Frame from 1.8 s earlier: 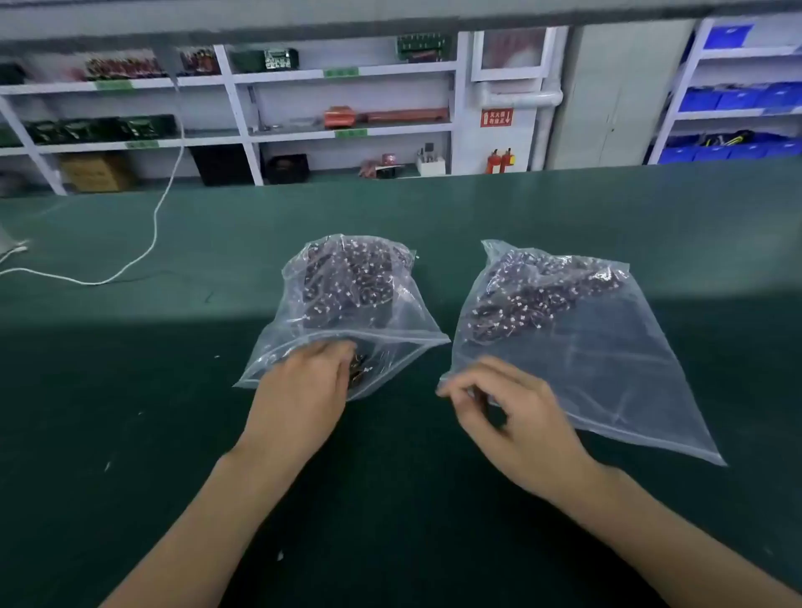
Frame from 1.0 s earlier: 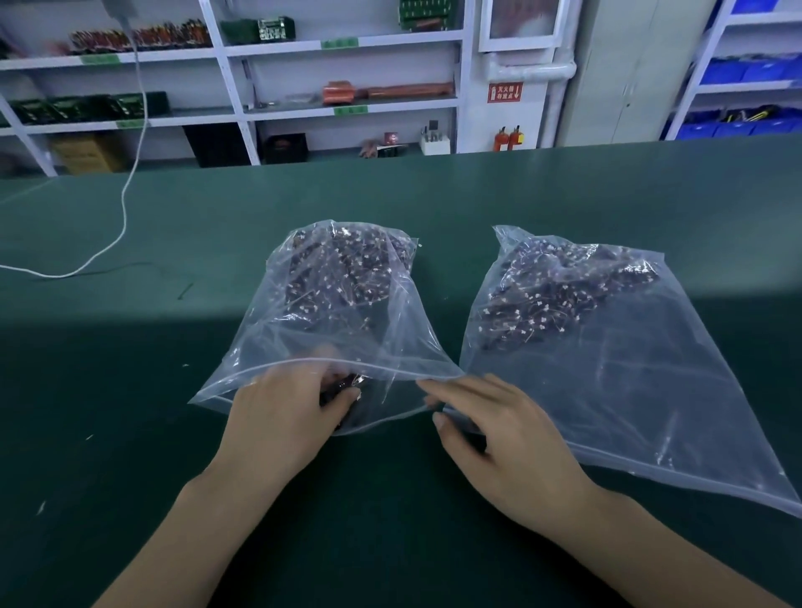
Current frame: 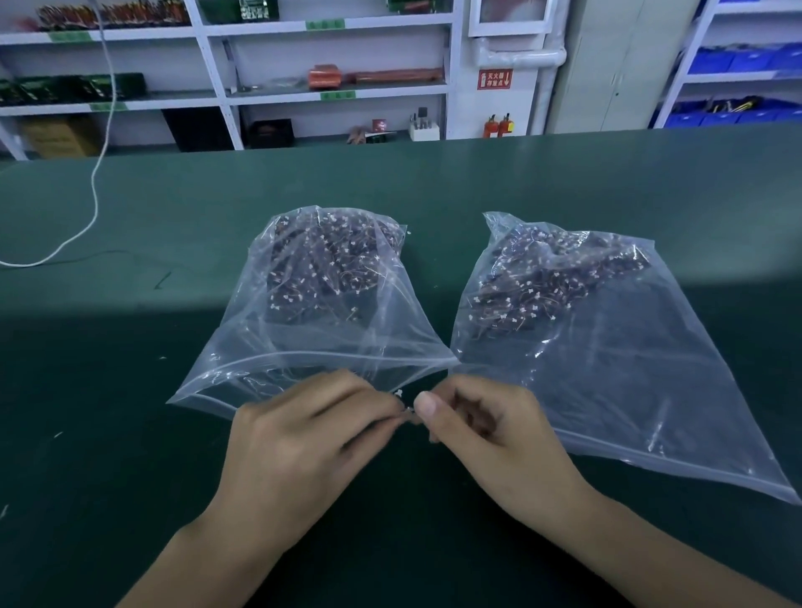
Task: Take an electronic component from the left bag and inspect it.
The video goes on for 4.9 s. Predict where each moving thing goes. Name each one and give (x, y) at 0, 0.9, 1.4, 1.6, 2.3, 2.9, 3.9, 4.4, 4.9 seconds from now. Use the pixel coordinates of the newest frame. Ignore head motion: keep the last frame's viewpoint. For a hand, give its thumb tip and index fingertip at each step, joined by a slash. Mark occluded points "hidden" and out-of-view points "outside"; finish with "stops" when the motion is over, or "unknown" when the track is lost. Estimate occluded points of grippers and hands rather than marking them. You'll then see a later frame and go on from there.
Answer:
small black component with wires and white plug: (406, 410) (413, 394) (427, 406) (427, 405) (425, 412) (452, 419) (487, 393) hidden hidden
left hand: (391, 393)/(387, 406) (396, 387)/(395, 430) (417, 404)/(417, 434) (413, 407)/(413, 429) (414, 412)/(409, 431) (439, 420)/(436, 420) (464, 411)/(447, 420) (463, 420)/(445, 419) (442, 395)/(371, 417)
right hand: (421, 402)/(426, 431) (437, 392)/(437, 409) (443, 402)/(437, 423) (441, 399)/(436, 422) (441, 407)/(436, 428) (502, 429)/(494, 409) (506, 378)/(496, 381) (502, 392)/(496, 383) (500, 410)/(502, 402)

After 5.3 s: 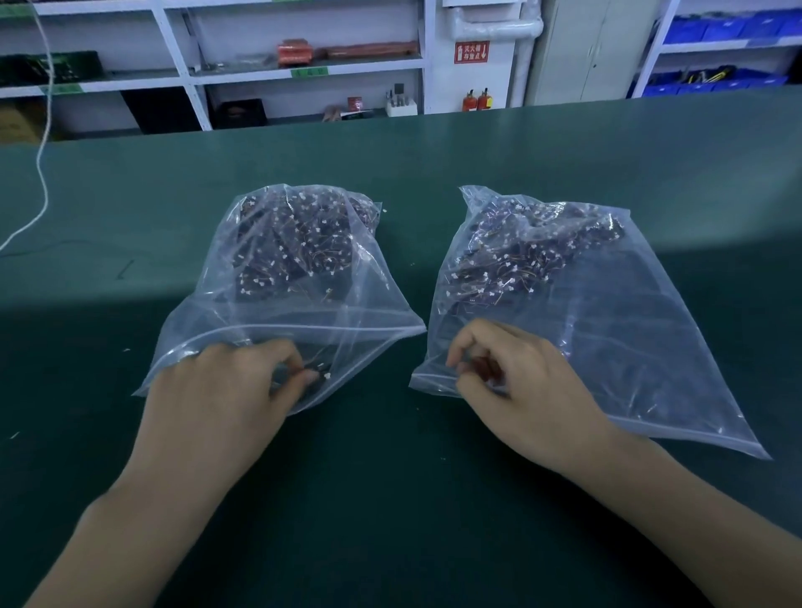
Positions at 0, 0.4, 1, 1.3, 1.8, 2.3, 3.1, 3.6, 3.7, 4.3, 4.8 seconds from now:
small black component with wires and white plug: (313, 372) (314, 376) (352, 352) (420, 377) (418, 370) (417, 378) (415, 382) (421, 367) (414, 363) (448, 387) (455, 375)
left hand: (311, 382)/(291, 380) (314, 383)/(299, 384) (336, 354)/(336, 356) (401, 388)/(408, 377) (399, 379)/(403, 401) (400, 385)/(407, 409) (398, 393)/(396, 415) (400, 377)/(400, 391) (394, 373)/(389, 377) (425, 383)/(427, 384) (428, 369)/(420, 382)
right hand: (465, 373)/(458, 371) (455, 376)/(447, 373) (451, 374)/(438, 365) (415, 387)/(420, 381) (429, 369)/(426, 389) (428, 372)/(424, 390) (429, 382)/(425, 399) (430, 384)/(428, 362) (447, 391)/(443, 345) (494, 366)/(479, 348) (486, 371)/(480, 353)

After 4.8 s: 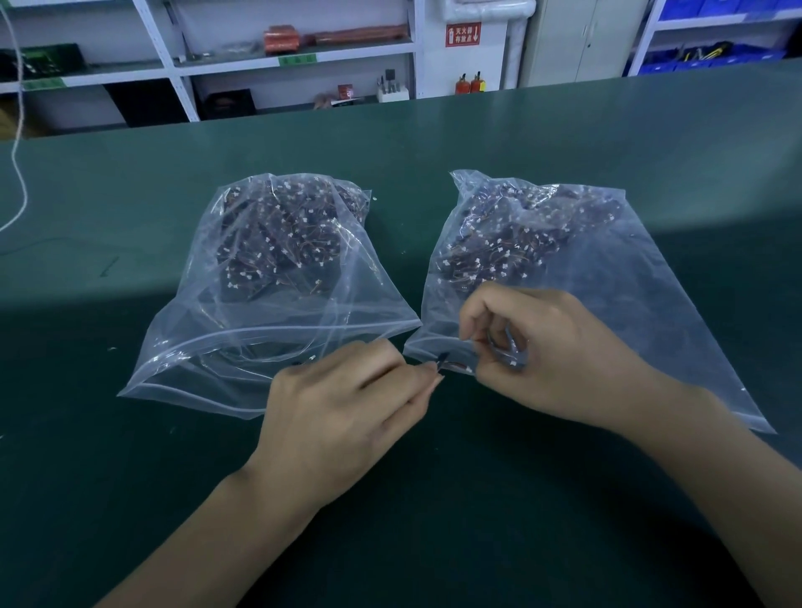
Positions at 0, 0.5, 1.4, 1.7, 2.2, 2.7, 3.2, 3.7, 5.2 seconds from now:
small black component with wires and white plug: hidden hidden (304, 373) (378, 353) (417, 362) (415, 361) (416, 362) (416, 366) (437, 360)
left hand: (417, 358)/(410, 372) (435, 368)/(427, 370) (308, 369)/(286, 374) (368, 358)/(356, 365) (408, 366)/(408, 358) (398, 359)/(400, 386) (399, 360)/(401, 387) (400, 364)/(399, 389) (408, 359)/(415, 350)
right hand: (477, 358)/(470, 340) (468, 362)/(469, 346) (474, 367)/(459, 348) (450, 338)/(442, 350) (426, 361)/(427, 376) (428, 358)/(433, 374) (431, 357)/(435, 375) (428, 362)/(433, 380) (460, 380)/(457, 362)

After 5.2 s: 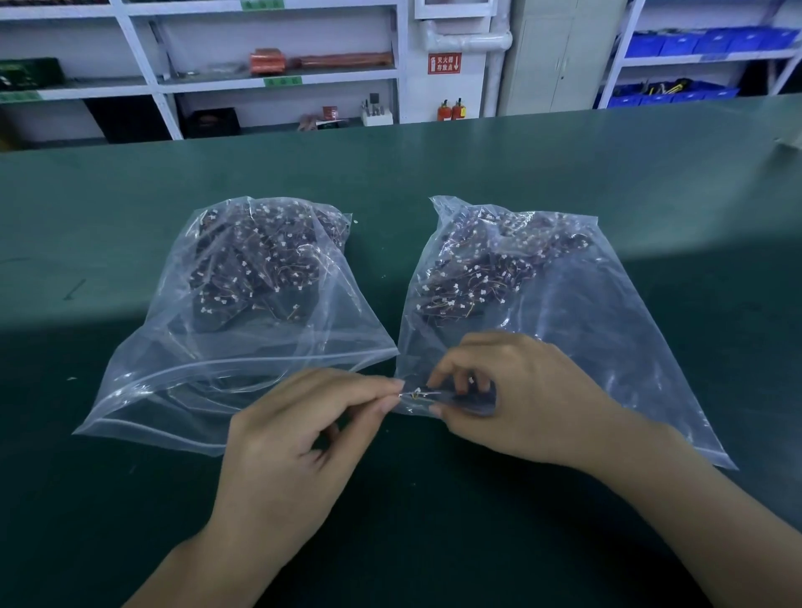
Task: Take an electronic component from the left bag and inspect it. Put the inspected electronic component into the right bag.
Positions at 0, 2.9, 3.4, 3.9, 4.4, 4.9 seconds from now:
clear zip bag full of wired components: (251, 313) hidden (265, 301) (266, 311) stops
clear zip bag partly filled with wired components: (533, 316) (484, 282) (498, 299) (503, 304) (497, 309) (497, 309)
bunch of small wired components: hidden hidden (247, 266) (303, 381) (271, 379) (271, 379)
right hand: (437, 412)/(434, 394) (414, 356)/(407, 294) (415, 381)/(429, 303) (409, 396)/(413, 311) (421, 375)/(423, 345) (407, 388)/(406, 377)

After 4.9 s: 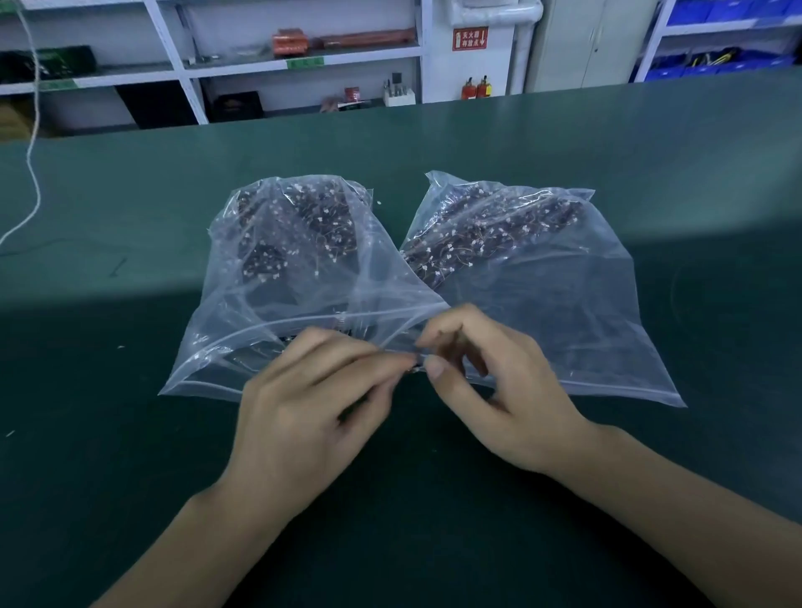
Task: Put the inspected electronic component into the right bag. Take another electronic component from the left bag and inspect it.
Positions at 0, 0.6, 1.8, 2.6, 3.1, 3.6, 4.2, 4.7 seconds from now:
small black component with wires and white plug: (417, 365) (403, 373) (408, 373) (404, 353) (425, 370) (410, 361) hidden hidden
left hand: (383, 364)/(398, 356) (400, 371)/(390, 341) (392, 365)/(389, 398) (382, 353)/(390, 353) (401, 378)/(400, 375) (396, 363)/(398, 369) (329, 344)/(307, 369) (322, 338)/(311, 355)
right hand: (431, 358)/(430, 348) (418, 360)/(411, 373) (421, 365)/(428, 382) (431, 370)/(430, 335) (457, 353)/(443, 345) (456, 354)/(443, 353) (453, 367)/(438, 360) (448, 360)/(435, 347)

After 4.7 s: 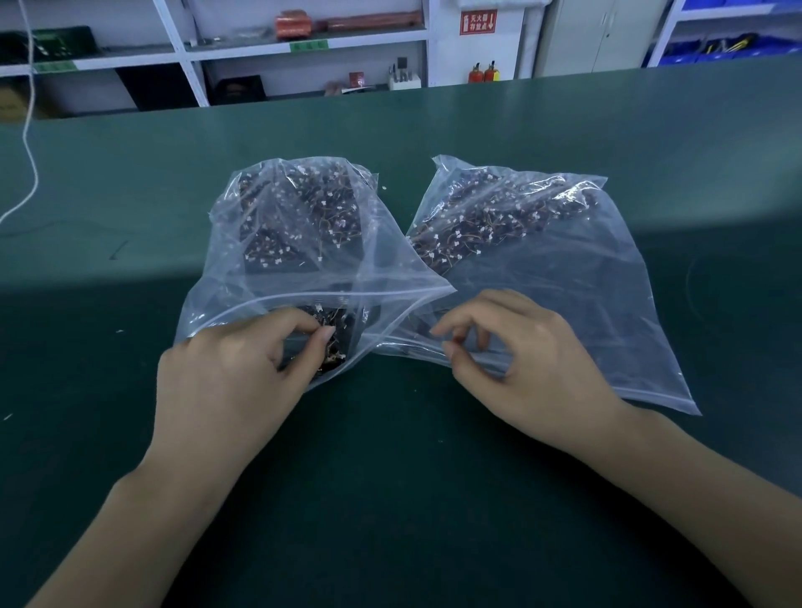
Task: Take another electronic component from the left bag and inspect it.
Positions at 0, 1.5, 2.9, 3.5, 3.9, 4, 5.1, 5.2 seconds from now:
small black component with wires and white plug: hidden (405, 353) (405, 364) (401, 350) (416, 346) (415, 344) (429, 351) (424, 352)
left hand: (325, 323)/(314, 341) (384, 364)/(381, 379) (386, 370)/(382, 389) (385, 356)/(389, 348) (395, 347)/(398, 357) (390, 340)/(393, 351) (424, 361)/(416, 351) (414, 359)/(401, 360)
right hand: (456, 348)/(442, 335) (432, 356)/(421, 342) (428, 363)/(424, 373) (444, 366)/(443, 311) (461, 342)/(453, 325) (462, 341)/(456, 325) (459, 345)/(451, 338) (458, 346)/(450, 339)

